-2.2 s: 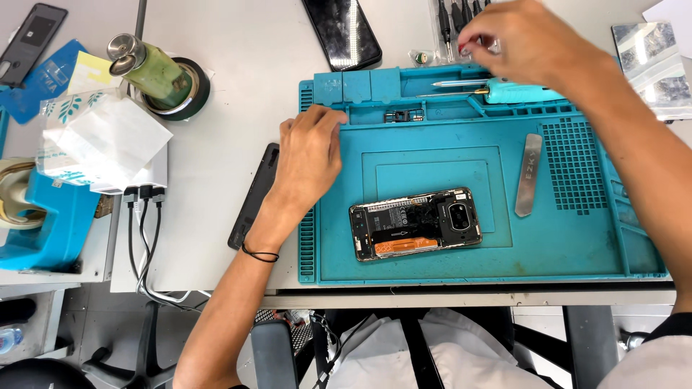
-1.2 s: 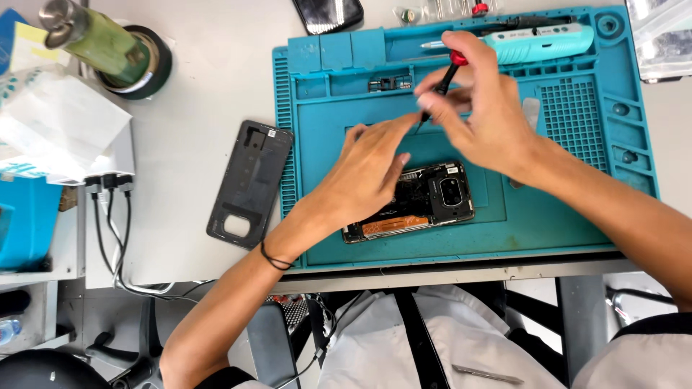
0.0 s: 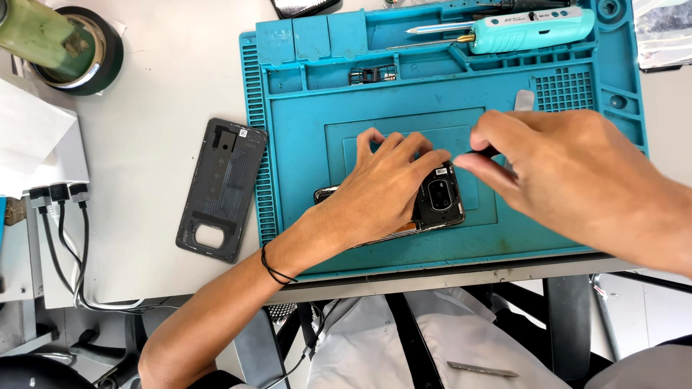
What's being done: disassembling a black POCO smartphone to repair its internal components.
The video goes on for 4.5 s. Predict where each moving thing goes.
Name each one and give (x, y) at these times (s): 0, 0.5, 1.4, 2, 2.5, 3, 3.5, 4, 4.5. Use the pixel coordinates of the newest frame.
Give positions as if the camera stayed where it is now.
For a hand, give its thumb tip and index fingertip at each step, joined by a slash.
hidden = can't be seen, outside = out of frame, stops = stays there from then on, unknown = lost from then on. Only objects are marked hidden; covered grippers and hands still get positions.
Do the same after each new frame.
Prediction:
black precision screwdriver with red cap: (492, 149) (485, 149) (503, 150) (502, 158) (492, 154) (493, 156) (482, 161) (471, 166) (473, 165)
left hand: (413, 183)/(445, 158) (407, 183)/(442, 157) (441, 176)/(446, 169) (419, 184)/(453, 169) (413, 185)/(450, 162) (411, 186)/(449, 163) (417, 186)/(442, 172) (418, 198)/(442, 173) (425, 203)/(441, 170)
right hand: (468, 165)/(492, 145) (497, 165)/(499, 110) (497, 166)/(494, 129) (498, 171)/(500, 142) (499, 175)/(503, 124) (496, 180)/(502, 130) (485, 183)/(477, 143) (465, 182)/(488, 157) (496, 187)/(480, 130)

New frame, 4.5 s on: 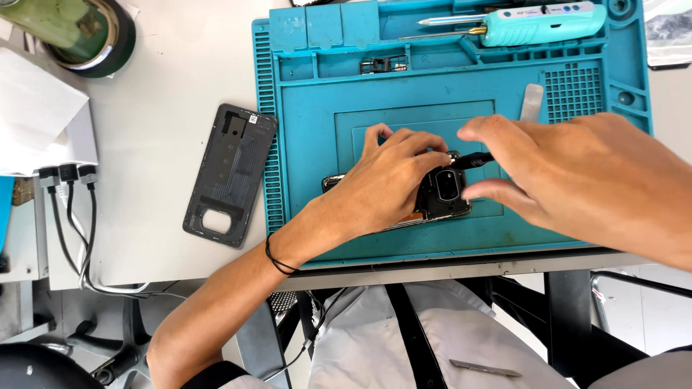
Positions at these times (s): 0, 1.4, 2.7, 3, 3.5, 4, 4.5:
black precision screwdriver with red cap: (481, 158) (461, 185) (478, 180) (494, 176) (473, 183) (472, 178) (480, 175)
left hand: (432, 197)/(449, 163) (411, 188)/(430, 189) (418, 195)/(422, 176) (401, 174)/(405, 174) (299, 72)/(311, 69) (294, 93)/(326, 68) (417, 186)/(432, 176)
right hand: (504, 180)/(489, 123) (459, 200)/(464, 176) (479, 200)/(471, 164) (490, 193)/(487, 154) (470, 202)/(478, 170) (499, 201)/(481, 151) (500, 199)/(487, 153)

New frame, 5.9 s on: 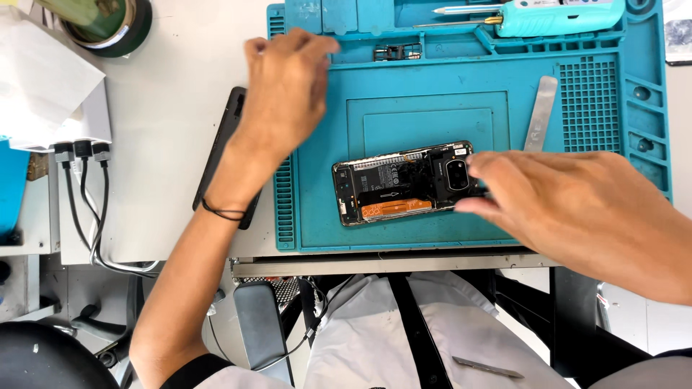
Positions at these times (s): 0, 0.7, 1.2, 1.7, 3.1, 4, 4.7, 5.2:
black precision screwdriver with red cap: (478, 189) (479, 198) (520, 187) (491, 194) (500, 196) (517, 185) (512, 181) (512, 182)
left hand: (312, 69)/(338, 52) (435, 204)/(441, 195) (425, 190)/(431, 195) (416, 195)/(470, 184) (446, 195)/(465, 186) (292, 63)/(309, 54) (316, 67)/(334, 61) (458, 184)/(471, 179)
right hand: (486, 214)/(490, 177) (503, 216)/(494, 188) (523, 198)/(530, 166) (499, 207)/(523, 195) (516, 213)/(518, 182) (506, 203)/(537, 174) (545, 207)/(537, 156) (517, 207)/(534, 171)

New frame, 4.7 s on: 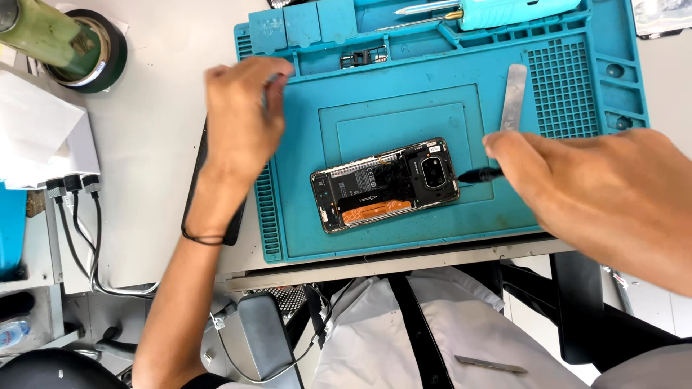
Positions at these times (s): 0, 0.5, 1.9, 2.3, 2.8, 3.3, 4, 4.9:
black precision screwdriver with red cap: (484, 175) (481, 177) (492, 195) (490, 191) (488, 192) (487, 197) (494, 200) (478, 207)
left hand: (283, 82)/(298, 75) (432, 183)/(445, 177) (402, 205)/(451, 190) (415, 200)/(449, 185) (419, 204)/(433, 168) (432, 198)/(454, 188) (365, 167)/(379, 161) (265, 73)/(273, 63)
right hand: (520, 199)/(505, 149) (490, 202)/(501, 164) (480, 219)/(507, 185) (522, 216)/(503, 164) (505, 218)/(498, 168) (518, 215)/(493, 177) (491, 214)/(484, 193) (467, 224)/(475, 204)

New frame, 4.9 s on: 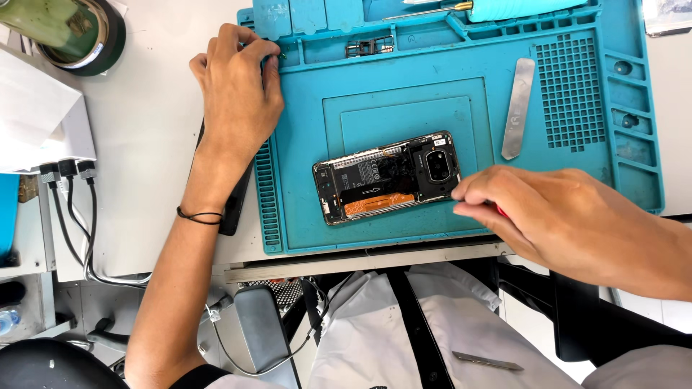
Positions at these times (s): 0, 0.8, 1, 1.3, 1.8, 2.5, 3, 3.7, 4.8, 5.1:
black precision screwdriver with red cap: (484, 203) (491, 203) (493, 198) (484, 192) (480, 191) (482, 197) (526, 187) (582, 129) (559, 128) (559, 128)
left hand: (269, 62)/(277, 52) (422, 196)/(446, 189) (422, 194)/(447, 194) (413, 197)/(444, 191) (418, 204)/(430, 174) (442, 197)/(443, 192) (426, 182)/(434, 202) (412, 192)/(420, 155) (419, 162)/(419, 162) (418, 162)/(418, 163)
right hand: (472, 220)/(481, 200) (481, 219)/(473, 199) (479, 217)/(478, 198) (501, 194)/(512, 175) (500, 218)/(499, 178) (500, 218)/(498, 184) (523, 208)/(532, 172) (576, 142)/(616, 125) (429, 208)/(444, 166) (420, 198)/(436, 160)

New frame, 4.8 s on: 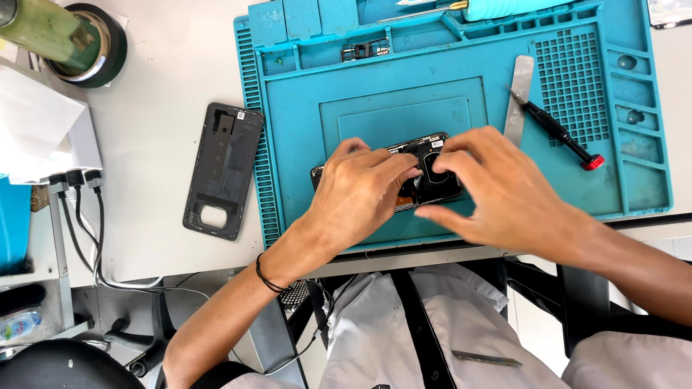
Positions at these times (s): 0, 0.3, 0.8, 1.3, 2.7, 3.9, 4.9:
black precision screwdriver with red cap: (556, 130) (556, 130) (556, 130) (556, 130) (556, 130) (556, 130) (543, 125)
left hand: (412, 165)/(412, 165) (411, 165)/(411, 166) (413, 172)/(412, 162) (414, 200)/(416, 140) (418, 193)/(408, 164) (426, 216)/(403, 142) (424, 210)/(404, 142)
right hand: (423, 211)/(439, 168) (415, 200)/(430, 163) (418, 194)/(440, 188) (420, 205)/(453, 183) (419, 207)/(448, 174) (428, 207)/(460, 175) (542, 134)/(544, 110)

